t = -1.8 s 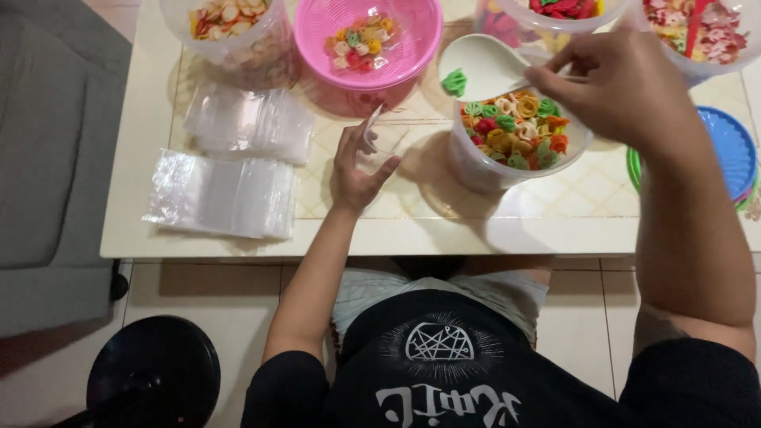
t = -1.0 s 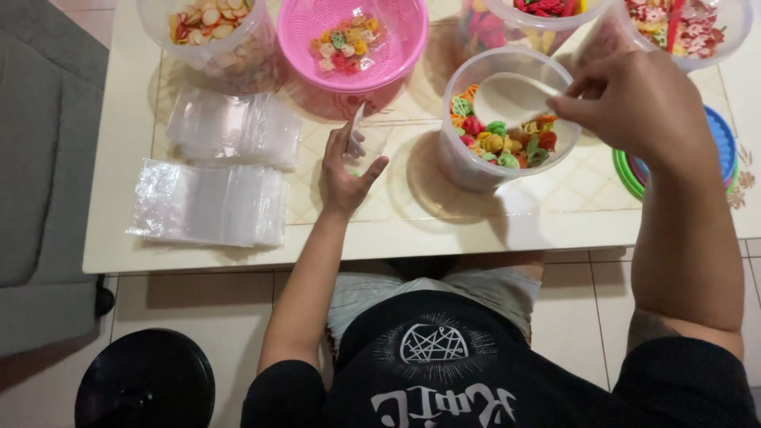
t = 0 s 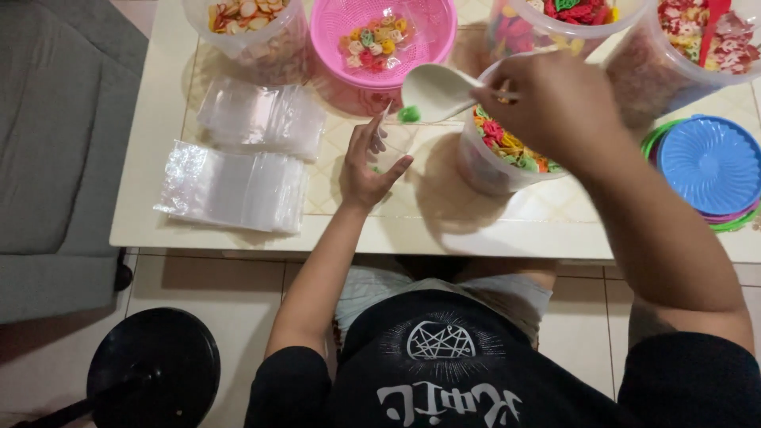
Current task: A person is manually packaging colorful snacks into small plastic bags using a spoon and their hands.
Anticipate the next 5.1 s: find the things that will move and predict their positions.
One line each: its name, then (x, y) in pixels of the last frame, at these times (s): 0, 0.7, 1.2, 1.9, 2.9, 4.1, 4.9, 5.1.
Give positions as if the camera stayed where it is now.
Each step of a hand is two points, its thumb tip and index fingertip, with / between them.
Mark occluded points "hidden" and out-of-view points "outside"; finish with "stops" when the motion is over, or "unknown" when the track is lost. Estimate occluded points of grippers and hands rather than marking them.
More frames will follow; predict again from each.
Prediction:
white plastic spoon: (449, 93) (537, 103) (533, 108) (480, 77) (539, 111) (443, 91) (535, 107) (543, 96)
right hand: (474, 94)/(487, 90) (565, 104)/(590, 106) (561, 114)/(583, 122) (510, 80)/(532, 97) (568, 118)/(588, 127) (472, 99)/(484, 96) (567, 109)/(590, 118) (576, 106)/(596, 112)

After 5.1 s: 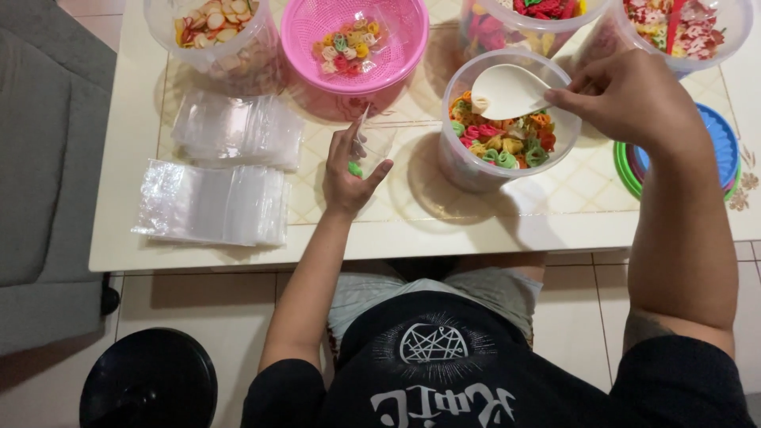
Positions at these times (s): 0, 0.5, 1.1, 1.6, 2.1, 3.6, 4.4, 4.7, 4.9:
white plastic spoon: (518, 92) (463, 74) (513, 106) (512, 87) (420, 89) (439, 80) (511, 123) (520, 92) (516, 89)
right hand: (551, 99)/(571, 104) (493, 73)/(519, 90) (549, 104)/(574, 99) (547, 93)/(567, 100) (447, 94)/(465, 96) (464, 84)/(482, 90) (537, 123)/(555, 132) (549, 99)/(571, 110) (548, 98)/(567, 109)

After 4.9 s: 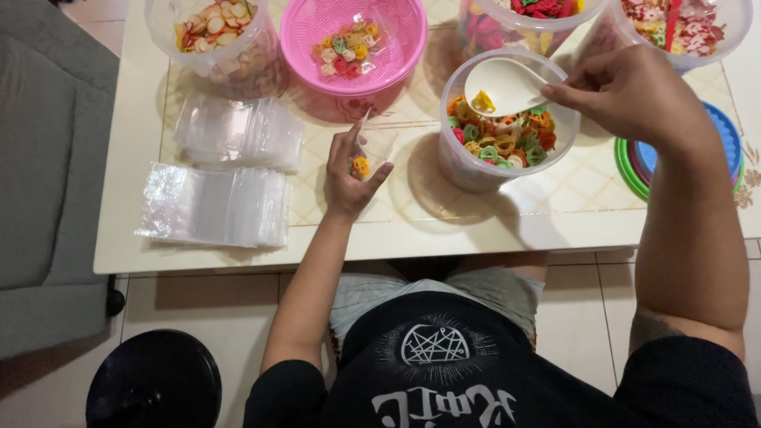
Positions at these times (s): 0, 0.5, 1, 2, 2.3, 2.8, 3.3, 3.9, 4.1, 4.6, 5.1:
white plastic spoon: (516, 87) (412, 94) (504, 103) (446, 78) (443, 71) (513, 93) (527, 88) (509, 100) (509, 85) (411, 102) (513, 104)
right hand: (548, 96)/(568, 106) (439, 95)/(460, 96) (530, 104)/(553, 101) (476, 83)/(502, 90) (471, 79)/(491, 77) (536, 93)/(560, 93) (551, 91)/(570, 85) (534, 103)/(554, 119) (540, 92)/(564, 104) (436, 106)/(457, 109) (543, 108)/(557, 109)

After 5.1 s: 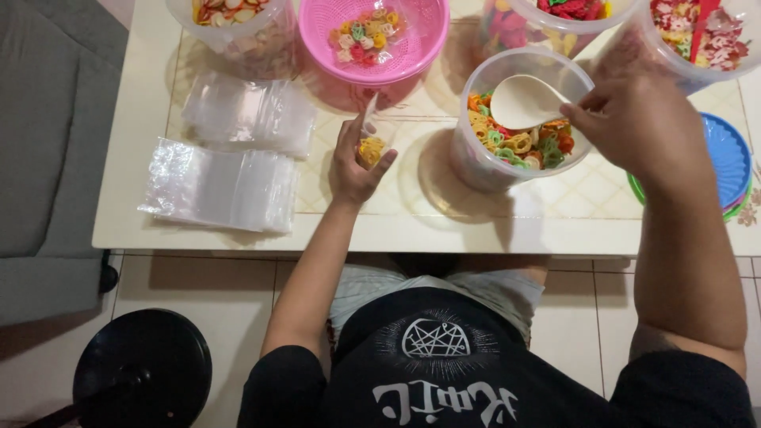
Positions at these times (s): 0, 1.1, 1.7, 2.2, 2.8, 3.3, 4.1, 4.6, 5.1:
white plastic spoon: (535, 103) (601, 106) stops
small clear plastic snack bag: (375, 143) (371, 159) (390, 151) (393, 149) (380, 150) (395, 142) (393, 142) (383, 148) (381, 142)
left hand: (393, 152)/(368, 112) (326, 136)/(398, 104) (373, 126)/(407, 102) (407, 146)/(408, 124) (392, 138)/(389, 133) (409, 148)/(407, 138) (374, 124)/(406, 124) (402, 147)/(403, 138) (395, 142)/(398, 125)
right hand: (566, 109)/(578, 112) (437, 164)/(446, 155) (396, 181)/(394, 164) (398, 185)/(403, 159) (401, 168)/(394, 162) (400, 172)/(404, 161) (407, 157)/(406, 154) (404, 163)/(406, 153) (401, 169)/(402, 158)

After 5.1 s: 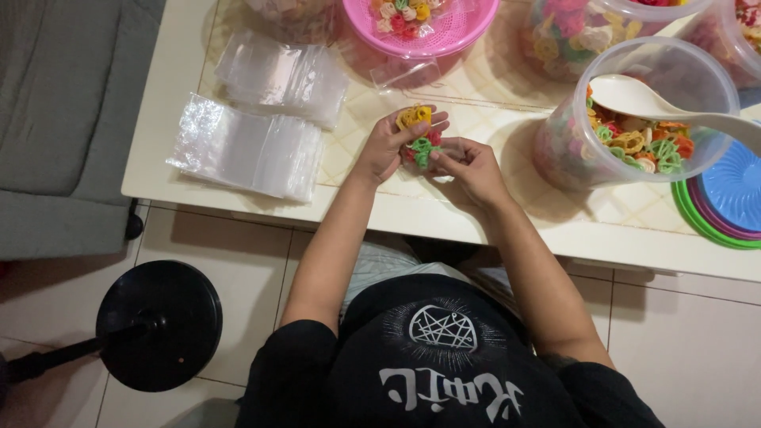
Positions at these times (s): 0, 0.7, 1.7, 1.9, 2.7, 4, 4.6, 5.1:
white plastic spoon: (660, 107) (660, 107) (660, 107) (660, 107) (660, 107) (660, 107) (655, 93) (663, 88)
small clear plastic snack bag: (414, 124) (446, 127) (439, 140) (439, 139) (443, 132) (429, 127) (433, 123) (437, 127)
left hand: (428, 125)/(434, 107) (437, 145)/(440, 123) (435, 139)/(440, 118) (431, 126)/(439, 119) (429, 128)/(436, 111) (456, 156)/(428, 91) (455, 145)/(426, 89) (457, 147)/(430, 94)
right hand: (430, 154)/(433, 142) (446, 150)/(455, 131) (461, 133)/(453, 122) (464, 131)/(458, 118) (462, 135)/(464, 112) (688, 100)/(721, 98) (693, 95)/(697, 97) (700, 100)/(711, 109)

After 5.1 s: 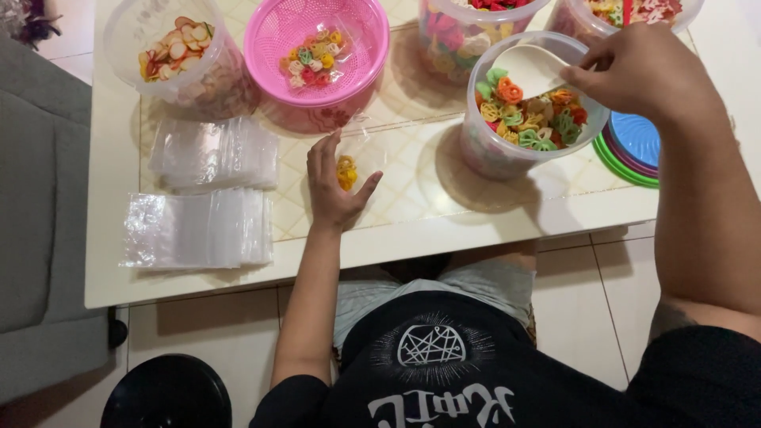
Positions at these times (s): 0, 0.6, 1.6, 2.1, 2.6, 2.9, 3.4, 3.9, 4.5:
white plastic spoon: (539, 71) (544, 70) (466, 87) (410, 115) (406, 113) (470, 48) (521, 90) (545, 65) (442, 92)
right hand: (568, 75)/(583, 79) (574, 77)/(590, 86) (500, 87)/(512, 90) (436, 108)/(449, 113) (430, 109)/(445, 109) (506, 52)/(530, 51) (552, 98)/(574, 101) (574, 74)/(598, 92) (474, 91)/(508, 116)

